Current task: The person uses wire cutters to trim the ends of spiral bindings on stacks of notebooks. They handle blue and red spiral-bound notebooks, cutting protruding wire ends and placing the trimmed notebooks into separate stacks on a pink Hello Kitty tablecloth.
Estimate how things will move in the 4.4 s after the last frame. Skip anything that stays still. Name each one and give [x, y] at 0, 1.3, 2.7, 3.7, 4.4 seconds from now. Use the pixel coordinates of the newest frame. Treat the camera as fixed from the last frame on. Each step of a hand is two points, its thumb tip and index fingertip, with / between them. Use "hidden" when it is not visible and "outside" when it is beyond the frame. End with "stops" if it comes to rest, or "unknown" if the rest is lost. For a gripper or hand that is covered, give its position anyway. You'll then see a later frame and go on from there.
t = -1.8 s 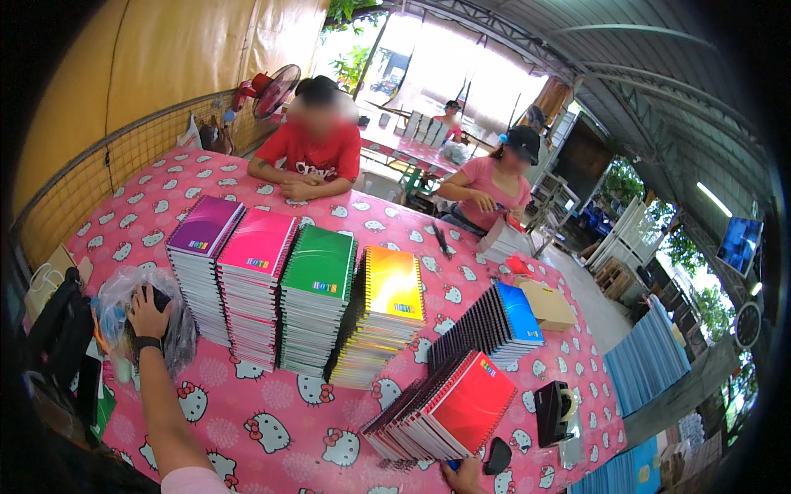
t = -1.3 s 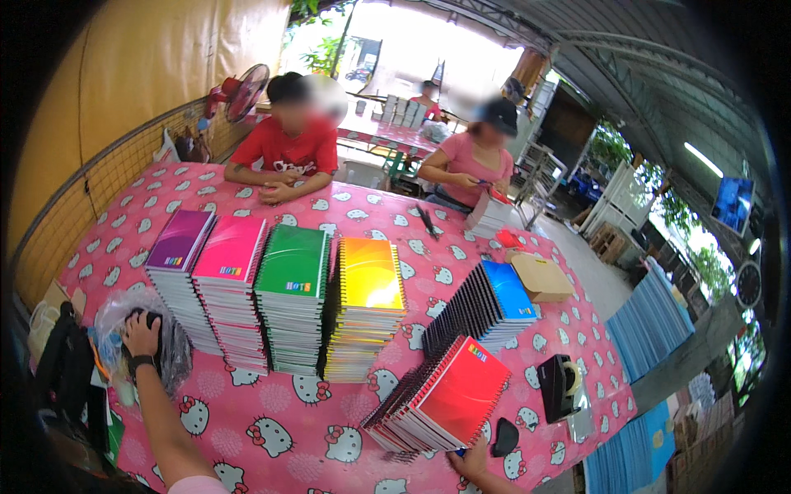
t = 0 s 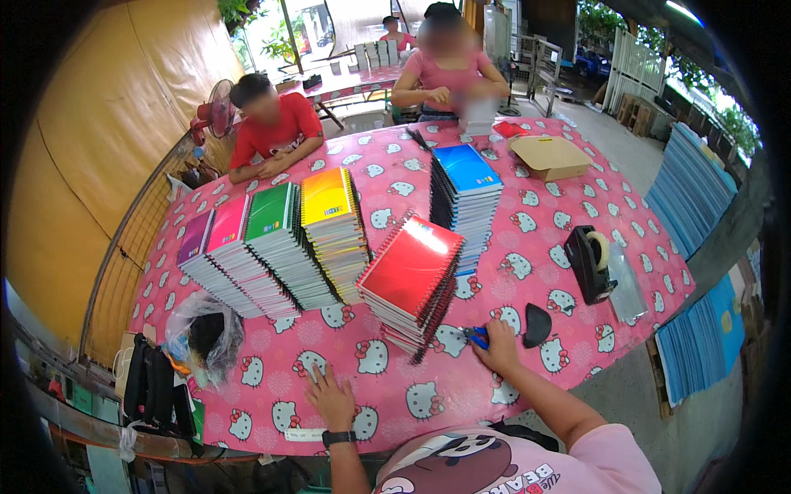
blue-handled wire cutters: [476, 336] [466, 356] [472, 343] stops
left hand: [344, 383]/[325, 365] [396, 371]/[373, 353] [297, 199]/[276, 180] [301, 216]/[289, 202] [330, 370]/[308, 360]
right hand: [475, 347]/[485, 332] [474, 364]/[472, 344] [474, 356]/[478, 333] stops

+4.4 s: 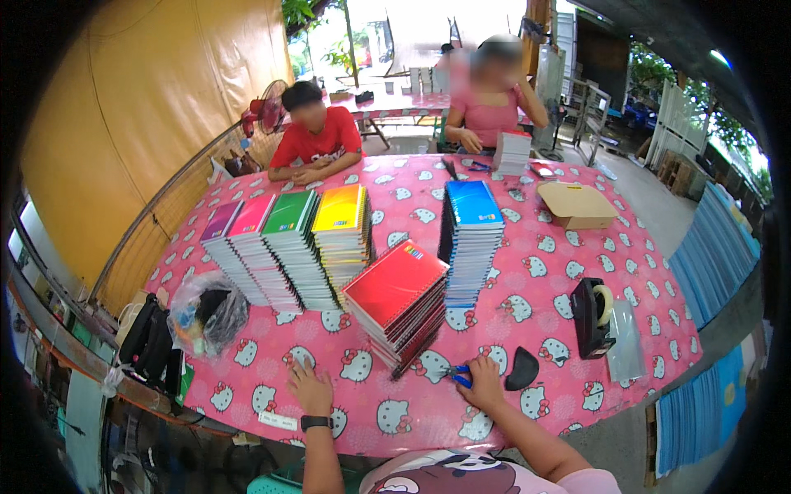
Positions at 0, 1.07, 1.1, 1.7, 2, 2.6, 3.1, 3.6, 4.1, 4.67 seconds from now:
blue-handled wire cutters: [459, 374] [459, 378] [455, 377] [459, 377] [458, 378] [460, 374] [446, 377] [430, 367] stops
left hand: [320, 368]/[301, 354] [314, 378]/[296, 367] [298, 376]/[280, 369] [168, 355]/[177, 351] [162, 362]/[164, 345] [329, 363]/[306, 354] [402, 380]/[387, 357] [404, 367]/[398, 356] stops
right hand: [459, 385]/[466, 364] [459, 388]/[466, 367] [455, 387]/[462, 366] [458, 387]/[468, 368] [458, 390]/[466, 368] [460, 384]/[468, 364] [449, 390]/[453, 371] [436, 379]/[437, 357] stops

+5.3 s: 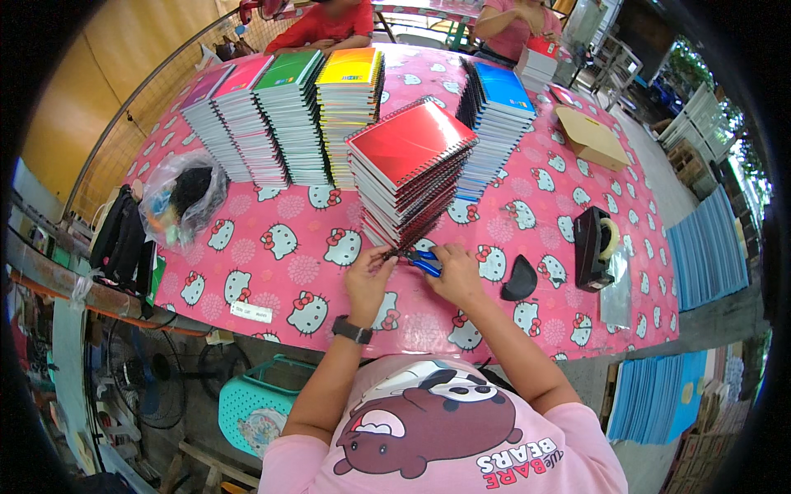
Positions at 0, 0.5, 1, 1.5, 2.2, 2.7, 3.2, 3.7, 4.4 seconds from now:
blue-handled wire cutters: [423, 261] [423, 262] [427, 264] [419, 265] [419, 265] [458, 274] [461, 276] [455, 279] [513, 235]
black spiral wire offcuts: [388, 256] [387, 257] [368, 255] [383, 261] [381, 260] [206, 228] hidden hidden hidden
left hand: [394, 260]/[388, 248] [393, 261]/[387, 250] [379, 259]/[372, 248] [394, 263]/[387, 253] [389, 262]/[381, 254] [193, 226]/[199, 216] [242, 239]/[214, 240] [250, 258]/[228, 253] [251, 260]/[229, 254]
right hand: [431, 273]/[435, 254] [430, 272]/[433, 249] [434, 275]/[438, 255] [426, 278]/[430, 262] [427, 279]/[431, 264] [456, 284]/[463, 262] [458, 286]/[466, 264] [453, 288]/[460, 266] [495, 237]/[512, 225]

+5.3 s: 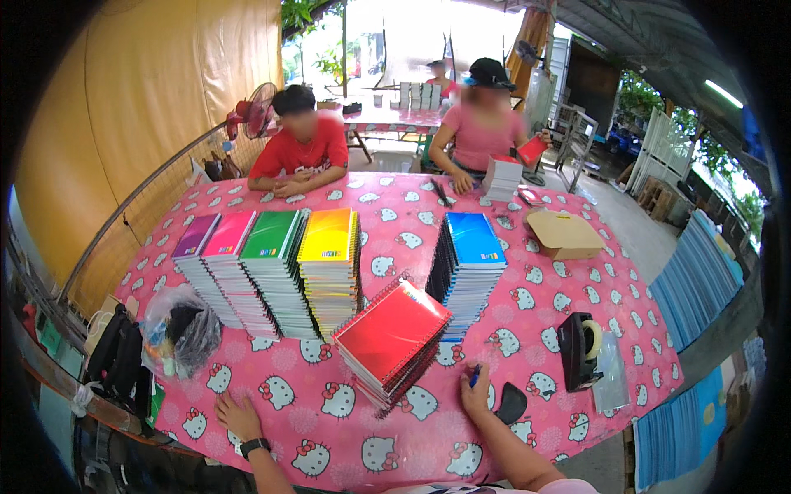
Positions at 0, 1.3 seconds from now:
right hand: [466, 377]/[472, 366] [479, 364]/[487, 354]

